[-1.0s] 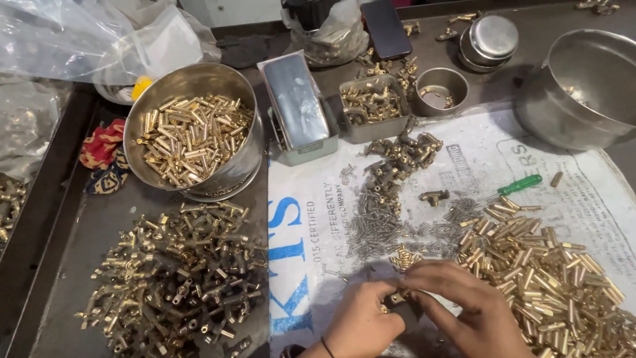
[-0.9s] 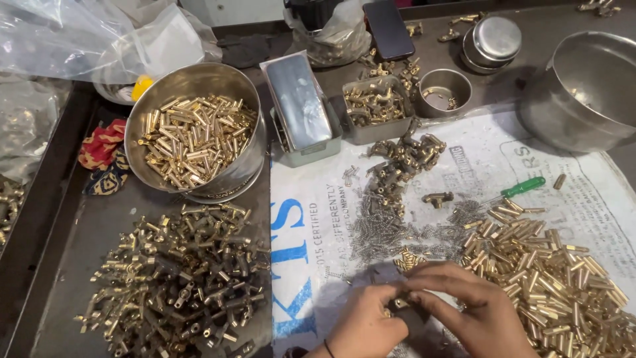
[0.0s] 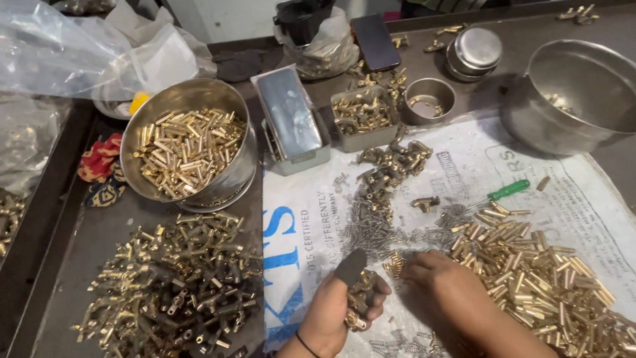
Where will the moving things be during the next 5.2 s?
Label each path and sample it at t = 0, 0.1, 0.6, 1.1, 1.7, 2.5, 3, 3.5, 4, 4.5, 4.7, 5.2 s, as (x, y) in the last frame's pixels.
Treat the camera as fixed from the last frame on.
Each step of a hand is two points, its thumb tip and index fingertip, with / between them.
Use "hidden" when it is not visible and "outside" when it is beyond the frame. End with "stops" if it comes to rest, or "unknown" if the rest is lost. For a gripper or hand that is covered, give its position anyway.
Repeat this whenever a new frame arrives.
brass valve body: (360, 298) (360, 300) (372, 303) (385, 315) (356, 317) (373, 292) (367, 285) hidden hidden hidden hidden hidden
small brass elbow fitting: (425, 203) (425, 203) (425, 203) (425, 203) (425, 208) (376, 289) (372, 284) hidden hidden hidden hidden hidden
brass valve body: hidden hidden hidden hidden hidden hidden hidden (157, 251) (376, 294) (394, 303) (390, 316) (361, 299)
left hand: (359, 262)/(382, 288) (357, 258)/(380, 289) (368, 260)/(388, 284) (388, 278)/(402, 286) (364, 292)/(382, 290) (381, 304)/(388, 286) (361, 302)/(371, 276) (166, 270)/(153, 245) (378, 316)/(387, 288) (405, 324)/(412, 311) (396, 314)/(406, 317) (362, 275)/(377, 296)
right hand: (413, 287)/(404, 273) (415, 287)/(405, 273) (407, 305)/(398, 291) (409, 310)/(410, 297) (436, 218)/(429, 206) (404, 249)/(401, 236) (402, 291)/(395, 281) (512, 210)/(515, 209) (403, 284)/(390, 274) (408, 295)/(397, 291) (399, 308)/(388, 293) (413, 294)/(402, 279)

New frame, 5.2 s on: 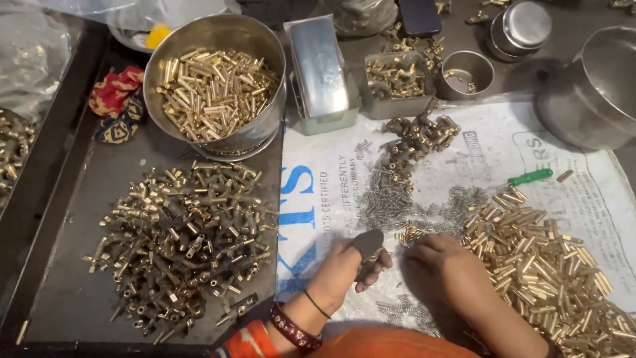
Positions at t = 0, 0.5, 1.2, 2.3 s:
brass valve body: (370, 264) (383, 267) (372, 264) (367, 247)
small brass elbow fitting: hidden hidden (411, 174) (373, 243)
left hand: (374, 241)/(386, 263) (378, 239)/(389, 258) (373, 244)/(372, 262) (380, 263)/(387, 245)
right hand: (418, 266)/(410, 251) (403, 266)/(402, 255) (408, 183)/(407, 172) (406, 216)/(400, 206)

